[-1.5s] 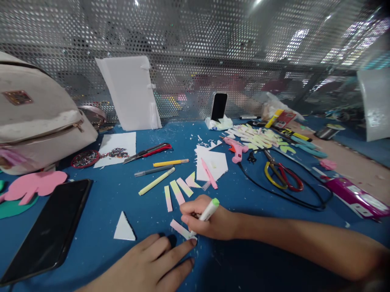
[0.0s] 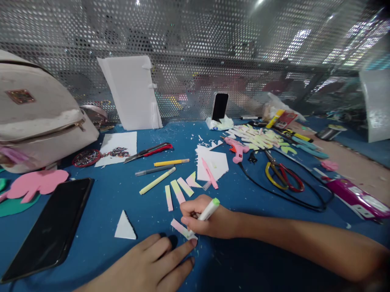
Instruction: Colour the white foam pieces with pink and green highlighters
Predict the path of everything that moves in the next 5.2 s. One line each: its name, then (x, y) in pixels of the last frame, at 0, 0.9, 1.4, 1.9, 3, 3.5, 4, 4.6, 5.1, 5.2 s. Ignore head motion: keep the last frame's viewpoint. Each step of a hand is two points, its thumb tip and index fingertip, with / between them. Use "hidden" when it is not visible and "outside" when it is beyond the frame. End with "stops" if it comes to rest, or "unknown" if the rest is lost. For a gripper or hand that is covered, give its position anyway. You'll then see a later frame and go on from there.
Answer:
right hand: (182, 222)/(193, 224) (183, 217)/(198, 219) (183, 214)/(199, 216) (183, 213)/(197, 217) (184, 215)/(199, 218) (182, 218)/(198, 223) (182, 220)/(199, 222) (181, 221)/(193, 224) (181, 220)/(199, 223) (181, 219)/(197, 221)

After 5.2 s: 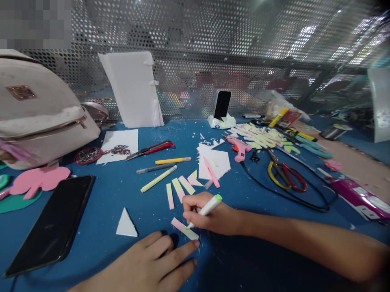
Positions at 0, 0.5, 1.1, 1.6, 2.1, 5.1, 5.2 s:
pink and green foam strip: (185, 229) (185, 229) (185, 229) (185, 229) (185, 229) (176, 223) (176, 224)
right hand: (183, 218)/(199, 220) (183, 216)/(200, 220) (182, 215)/(201, 219) (183, 216)/(203, 220) (182, 220)/(196, 224) (190, 218)/(186, 223) (190, 221)/(186, 227)

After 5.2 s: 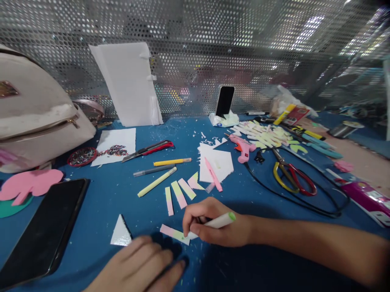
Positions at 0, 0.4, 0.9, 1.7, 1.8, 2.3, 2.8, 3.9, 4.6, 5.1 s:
left hand: (163, 265)/(183, 261) (159, 230)/(169, 210) (157, 232)/(172, 211) (161, 238)/(179, 219) (160, 238)/(180, 220) (159, 239)/(177, 224) (160, 242)/(178, 228) (167, 248)/(178, 223) (156, 201)/(167, 198) (168, 196)/(172, 202)

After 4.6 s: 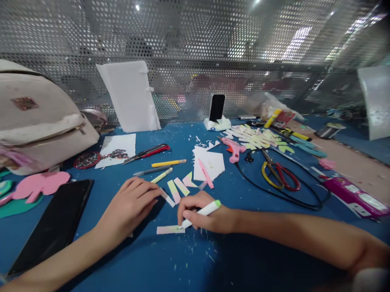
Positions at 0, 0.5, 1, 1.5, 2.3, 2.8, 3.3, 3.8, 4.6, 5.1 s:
white highlighter with green end: (202, 213) (203, 214) (203, 215) (203, 216) (203, 216) (204, 215) (200, 214) (203, 213) (198, 217) (195, 221)
pink and green foam strip: (171, 230) (171, 230) (171, 230) (171, 230) (171, 230) (171, 230) (171, 230) (172, 230) (171, 238) (171, 237)
left hand: (154, 196)/(164, 194) (164, 192)/(169, 198) (164, 196)/(167, 201) (162, 194)/(163, 202) (160, 192)/(163, 198) (160, 193)/(168, 195) (166, 200)/(169, 188) (162, 227)/(160, 216) (160, 229)/(163, 228) (160, 228)/(163, 229)
right hand: (182, 215)/(180, 226) (184, 216)/(182, 226) (185, 219)/(183, 228) (185, 219)/(183, 228) (184, 218)/(182, 228) (185, 220)/(183, 230) (183, 216)/(182, 226) (182, 217)/(182, 223) (178, 223)/(179, 226) (172, 225)/(190, 226)

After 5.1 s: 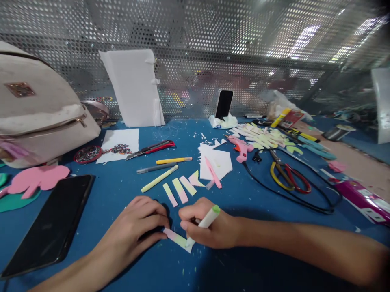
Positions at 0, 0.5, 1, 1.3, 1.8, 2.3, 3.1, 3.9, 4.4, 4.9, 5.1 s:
right hand: (180, 228)/(199, 229) (180, 228)/(199, 230) (183, 231)/(203, 231) (182, 227)/(200, 232) (181, 226)/(200, 231) (182, 228)/(201, 229) (181, 231)/(204, 229) (179, 234)/(192, 235) (179, 229)/(194, 234) (179, 227)/(194, 232) (180, 224)/(197, 231)

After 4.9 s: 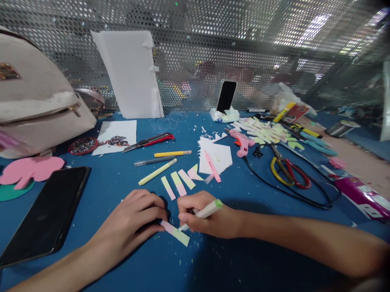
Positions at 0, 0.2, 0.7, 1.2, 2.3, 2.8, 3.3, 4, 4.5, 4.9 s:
right hand: (178, 220)/(193, 225) (179, 218)/(196, 224) (178, 218)/(197, 226) (178, 217)/(198, 229) (178, 220)/(185, 225) (178, 224)/(189, 228) (177, 224)/(184, 228) (177, 226)/(183, 228) (179, 219)/(186, 224) (179, 221)/(186, 226)

